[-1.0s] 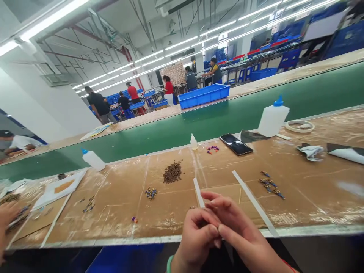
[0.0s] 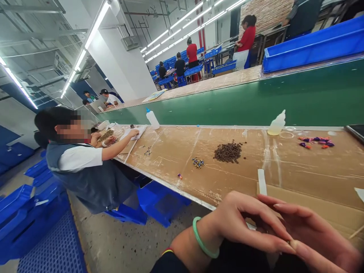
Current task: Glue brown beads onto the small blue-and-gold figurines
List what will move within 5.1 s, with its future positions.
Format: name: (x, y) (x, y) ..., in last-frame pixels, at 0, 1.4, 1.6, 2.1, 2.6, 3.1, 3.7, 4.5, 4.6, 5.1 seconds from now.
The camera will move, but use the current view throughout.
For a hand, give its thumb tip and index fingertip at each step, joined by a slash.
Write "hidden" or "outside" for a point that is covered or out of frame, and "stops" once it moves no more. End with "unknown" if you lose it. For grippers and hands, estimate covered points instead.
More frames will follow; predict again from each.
small brown bead: hidden (269, 207) (275, 213) (270, 219) hidden hidden (296, 226) (300, 220) (297, 217) (296, 217)
left hand: (305, 260)/(284, 248) (271, 204)/(265, 214) (276, 209)/(273, 219) (274, 215)/(265, 227) (290, 215)/(276, 227) (292, 206)/(283, 222) (300, 224)/(280, 230) (303, 219)/(292, 229) (301, 214)/(291, 228) (299, 213)/(288, 229)
right hand: (289, 235)/(275, 210) (292, 216)/(288, 210) (293, 219)/(290, 213) (282, 228)/(286, 220) (294, 219)/(286, 219) (293, 210)/(289, 213) (304, 223)/(294, 223) (308, 222)/(306, 220) (307, 219)/(301, 218) (307, 218)/(295, 214)

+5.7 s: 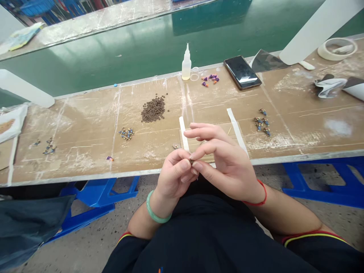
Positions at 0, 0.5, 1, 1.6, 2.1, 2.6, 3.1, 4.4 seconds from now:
small brown bead: (191, 162) (193, 164) (191, 166) (187, 165) (183, 164) (176, 166) (193, 174) (192, 162)
wooden toothpick: (229, 130) (229, 130) (229, 130) (229, 130) (229, 130) (229, 130) hidden (213, 137)
left hand: (190, 160)/(189, 170) (189, 161)/(194, 169) (190, 164)/(193, 171) (186, 164)/(188, 169) (182, 162)/(183, 169) (173, 165)/(177, 172) (191, 172)/(193, 179) (191, 160)/(193, 168)
right hand: (193, 161)/(192, 163) (196, 160)/(195, 163) (196, 161)/(193, 166) (198, 161)/(192, 168) (193, 163)/(190, 160) (236, 135)/(236, 138) (223, 137)/(229, 141) (215, 136)/(216, 140)

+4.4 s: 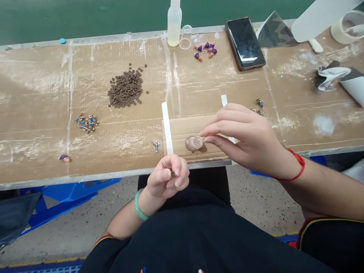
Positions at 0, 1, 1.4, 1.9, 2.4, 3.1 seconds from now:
small brown bead: (173, 174) (178, 168) (179, 168) (176, 168) (176, 174) (101, 197)
wooden toothpick: (201, 137) (184, 169) (185, 169) (214, 137) (211, 139) (211, 139)
left hand: (171, 173)/(173, 180) (178, 166)/(177, 172) (181, 166)/(182, 169) (174, 168)/(175, 175) (175, 175)/(174, 179) (92, 200)/(108, 199)
right hand: (204, 137)/(205, 142) (195, 171)/(188, 173) (195, 171)/(189, 175) (228, 139)/(223, 137) (221, 148)/(220, 137) (159, 148)/(153, 146)

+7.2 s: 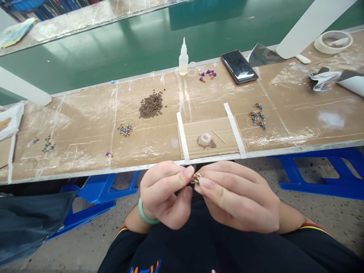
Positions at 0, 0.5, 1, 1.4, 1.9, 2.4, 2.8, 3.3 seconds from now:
blue-and-gold figurine: (196, 179) (203, 154) (206, 158) (207, 158) (210, 155) (216, 157) (218, 157) (222, 158)
left hand: (193, 191)/(205, 171) (187, 181)/(193, 147) (190, 181)/(197, 157) (193, 181)/(198, 159) (196, 181)/(204, 154) (199, 180)/(206, 150) (201, 175)/(209, 147) (213, 174)/(223, 152)
right hand: (198, 184)/(198, 200) (205, 158)/(212, 162) (209, 162)/(211, 166) (210, 162)/(213, 169) (215, 157)/(216, 165) (213, 163)/(216, 175) (211, 171)/(215, 179) (211, 172)/(217, 181)

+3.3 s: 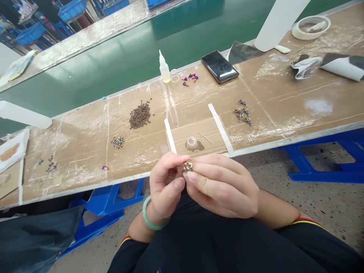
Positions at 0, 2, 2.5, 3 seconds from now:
blue-and-gold figurine: (188, 166) hidden hidden (252, 117)
left hand: (182, 183)/(188, 161) (88, 172)/(87, 170) (98, 167)/(101, 162) (113, 147)/(115, 149)

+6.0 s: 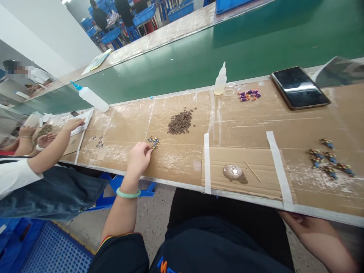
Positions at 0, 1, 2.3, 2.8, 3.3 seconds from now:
blue-and-gold figurine: (152, 146) (207, 158) (236, 194) (240, 194) (235, 194)
left hand: (149, 150)/(150, 151) (215, 165)/(207, 153) (242, 202)/(238, 192) (244, 203)/(234, 200) (235, 192)/(233, 188)
right hand: (275, 207)/(284, 217) (277, 220)/(272, 217) (236, 199)/(231, 187) (236, 201)/(235, 185) (232, 202)/(229, 184)

